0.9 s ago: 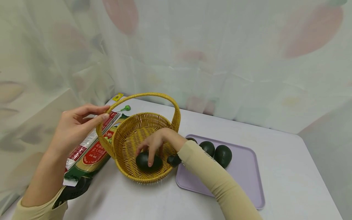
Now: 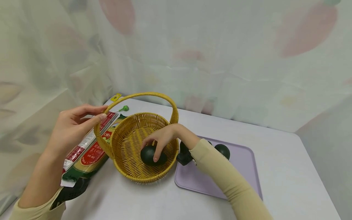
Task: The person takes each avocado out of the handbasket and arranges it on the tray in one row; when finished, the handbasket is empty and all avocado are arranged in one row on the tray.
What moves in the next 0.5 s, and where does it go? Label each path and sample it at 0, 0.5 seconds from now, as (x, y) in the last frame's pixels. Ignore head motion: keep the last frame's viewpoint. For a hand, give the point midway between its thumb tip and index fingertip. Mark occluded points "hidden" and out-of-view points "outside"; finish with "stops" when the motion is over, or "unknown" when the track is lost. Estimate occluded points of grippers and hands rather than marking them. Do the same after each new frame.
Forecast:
dark green avocado: (153, 156) (160, 151)
right hand: (143, 156) (151, 150)

